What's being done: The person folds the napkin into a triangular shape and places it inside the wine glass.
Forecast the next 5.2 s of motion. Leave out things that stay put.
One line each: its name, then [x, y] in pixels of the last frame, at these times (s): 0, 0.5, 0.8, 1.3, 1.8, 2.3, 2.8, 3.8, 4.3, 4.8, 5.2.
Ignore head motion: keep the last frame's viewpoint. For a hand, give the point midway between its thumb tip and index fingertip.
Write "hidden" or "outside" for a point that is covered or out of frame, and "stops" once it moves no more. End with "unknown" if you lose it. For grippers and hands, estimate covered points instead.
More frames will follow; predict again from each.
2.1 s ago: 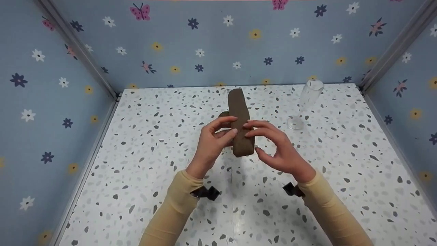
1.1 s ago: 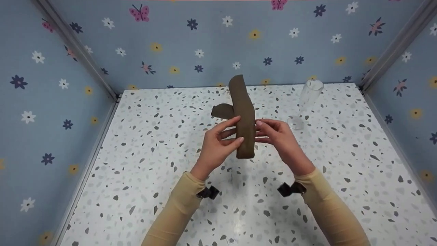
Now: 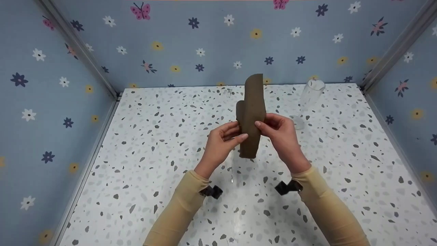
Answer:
brown cloth napkin: [252, 118] [250, 114] [250, 114] [251, 114] [250, 112] [249, 114] [249, 115] [244, 113] stops
left hand: [238, 125] [237, 122] [237, 121] [237, 121] [237, 120] [235, 122] [236, 123] [231, 121] stops
right hand: [252, 117] [250, 119] [249, 121] [248, 123] [248, 124] [248, 123] [249, 123] [249, 125] [253, 132] [264, 134] [277, 129]

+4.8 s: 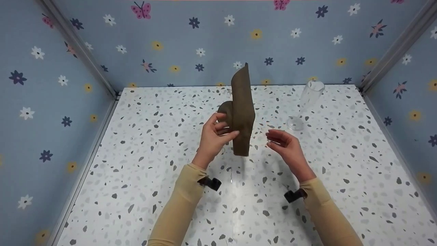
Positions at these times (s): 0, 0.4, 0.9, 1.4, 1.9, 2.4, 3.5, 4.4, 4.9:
clear wine glass: [308, 103] [308, 103] [308, 103] [308, 103] [308, 103] [308, 103] [307, 102] [303, 108] [293, 113]
right hand: [263, 134] [277, 130] [287, 124] [292, 121] [295, 118] [294, 116] [292, 117] [289, 119] [279, 124]

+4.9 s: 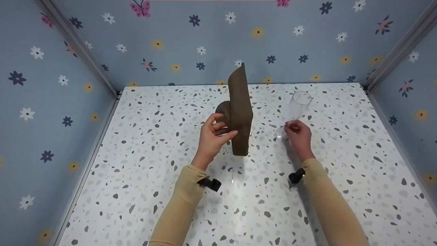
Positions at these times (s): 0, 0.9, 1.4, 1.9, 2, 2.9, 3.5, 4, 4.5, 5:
brown cloth napkin: [240, 111] [235, 111] [231, 111] [229, 108] [228, 106] [231, 91] [248, 74] [258, 72] [258, 77] [259, 79]
clear wine glass: [295, 113] [260, 129] [252, 137] stops
left hand: [227, 122] [223, 121] [220, 122] [217, 119] [216, 118] [217, 108] [233, 92] [243, 91] [244, 96] [244, 96]
right hand: [281, 123] [249, 139] [244, 145] [244, 145] [246, 146] [273, 129] [267, 106] [261, 95] [260, 99] [260, 100]

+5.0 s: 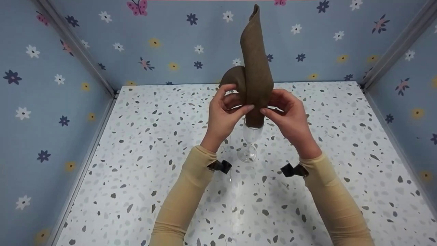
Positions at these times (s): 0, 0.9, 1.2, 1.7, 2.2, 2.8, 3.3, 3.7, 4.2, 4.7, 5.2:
brown cloth napkin: [256, 77] [257, 80] [257, 83] [258, 87] [257, 88] [257, 87] [258, 86] [259, 88] [258, 93] [257, 92] [259, 89]
left hand: [241, 95] [240, 100] [240, 102] [240, 105] [240, 106] [240, 100] [241, 102] [242, 105] [241, 108] [240, 103] [242, 104]
right hand: [257, 99] [258, 101] [258, 103] [258, 108] [258, 106] [260, 103] [260, 104] [260, 107] [259, 110] [260, 107] [260, 106]

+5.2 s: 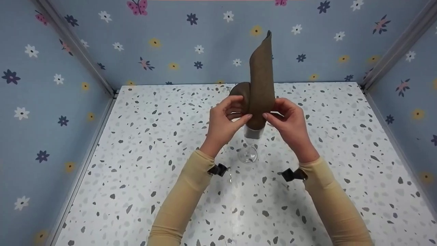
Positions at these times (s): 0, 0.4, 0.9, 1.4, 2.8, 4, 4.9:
brown cloth napkin: [260, 90] [261, 91] [262, 95] [261, 97] [261, 98] [269, 139] [260, 136]
left hand: [242, 105] [243, 108] [242, 111] [240, 107] [244, 114] [242, 114] [237, 105]
right hand: [261, 107] [260, 109] [259, 112] [261, 109] [268, 90] [270, 127] [269, 124]

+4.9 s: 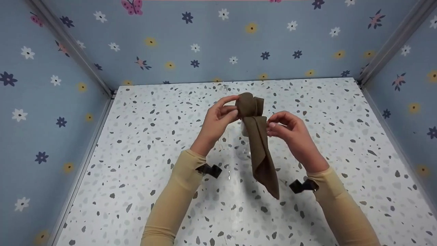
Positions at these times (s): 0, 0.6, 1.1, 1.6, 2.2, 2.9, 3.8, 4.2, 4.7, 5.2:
brown cloth napkin: [257, 133] [256, 132] [256, 131] [255, 131] [255, 130] [254, 131] [253, 116] [253, 116] [252, 116] [248, 112]
clear wine glass: [247, 135] [247, 135] [247, 135] [247, 135] [247, 135] [247, 135] [248, 131] [248, 131] [248, 131] [245, 126]
left hand: [233, 102] [233, 96] [234, 96] [233, 101] [228, 105] [235, 120] stops
right hand: [265, 121] [259, 121] [259, 123] [259, 131] [260, 129] [258, 123] [252, 111] [251, 111] [250, 113] [249, 107]

